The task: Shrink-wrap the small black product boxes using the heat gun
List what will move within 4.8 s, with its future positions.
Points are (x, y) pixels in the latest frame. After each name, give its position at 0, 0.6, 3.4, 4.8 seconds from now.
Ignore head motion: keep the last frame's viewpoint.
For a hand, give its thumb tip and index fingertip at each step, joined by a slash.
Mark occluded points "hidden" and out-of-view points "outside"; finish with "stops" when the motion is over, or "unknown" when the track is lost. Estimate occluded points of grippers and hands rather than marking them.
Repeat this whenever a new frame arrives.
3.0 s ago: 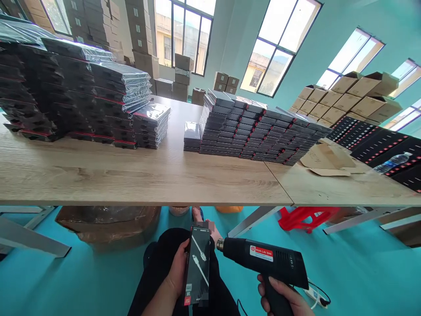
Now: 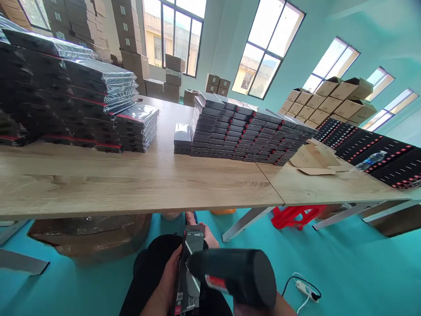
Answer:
small black product box: (189, 270) (189, 270) (158, 246) (176, 254)
left hand: (188, 244)/(196, 244) (185, 244)/(197, 249) (147, 240)/(157, 235) (170, 252)/(169, 248)

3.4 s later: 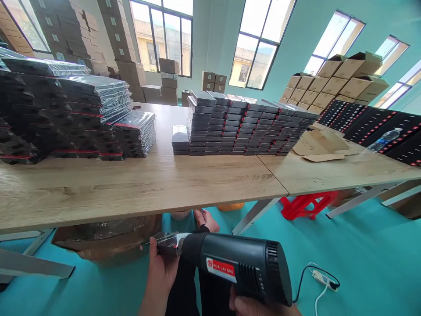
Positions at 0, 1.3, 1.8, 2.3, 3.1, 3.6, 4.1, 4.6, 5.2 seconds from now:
black heat gun: hidden hidden hidden (261, 241) (250, 274) (261, 264) (269, 256) (264, 249) (238, 261)
small black product box: (168, 244) (186, 250) (205, 267) (207, 270) (202, 265) (196, 260) (188, 274) (196, 276) (193, 272)
left hand: (158, 239)/(166, 233) (180, 249)/(179, 245) (201, 260)/(200, 260) (204, 266)/(205, 262) (197, 259)/(197, 254) (188, 248)/(193, 238) (184, 247)/(204, 243) (196, 248)/(208, 251) (194, 247)/(202, 245)

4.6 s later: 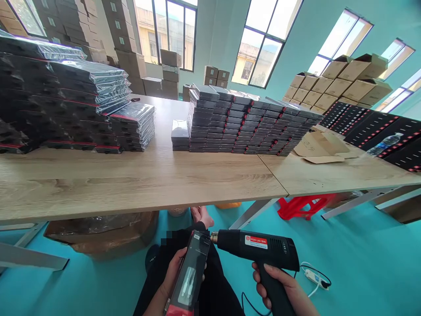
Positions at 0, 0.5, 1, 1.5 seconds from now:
black heat gun: (260, 248) (233, 261) (228, 266) (233, 245)
small black product box: (189, 273) (187, 269) (190, 269) (190, 263)
left hand: (190, 246)/(203, 248) (189, 244)/(197, 242) (184, 245)/(189, 240) (183, 246)/(190, 242)
right hand: (261, 261)/(253, 266) (239, 292)/(241, 298) (236, 296)/(231, 284) (231, 273)/(233, 275)

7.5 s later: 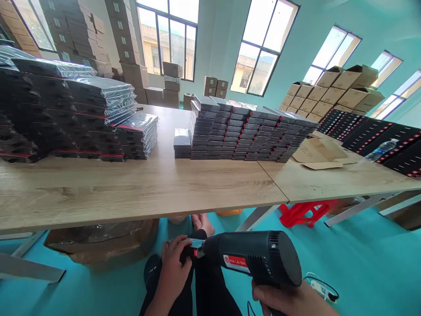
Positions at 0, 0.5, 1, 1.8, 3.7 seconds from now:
black heat gun: hidden hidden (241, 252) (230, 253) (242, 270)
small black product box: (193, 251) (190, 246) (182, 246) hidden (164, 275)
left hand: (184, 255)/(191, 243) (176, 253)/(183, 242) (175, 252)/(179, 242) unknown

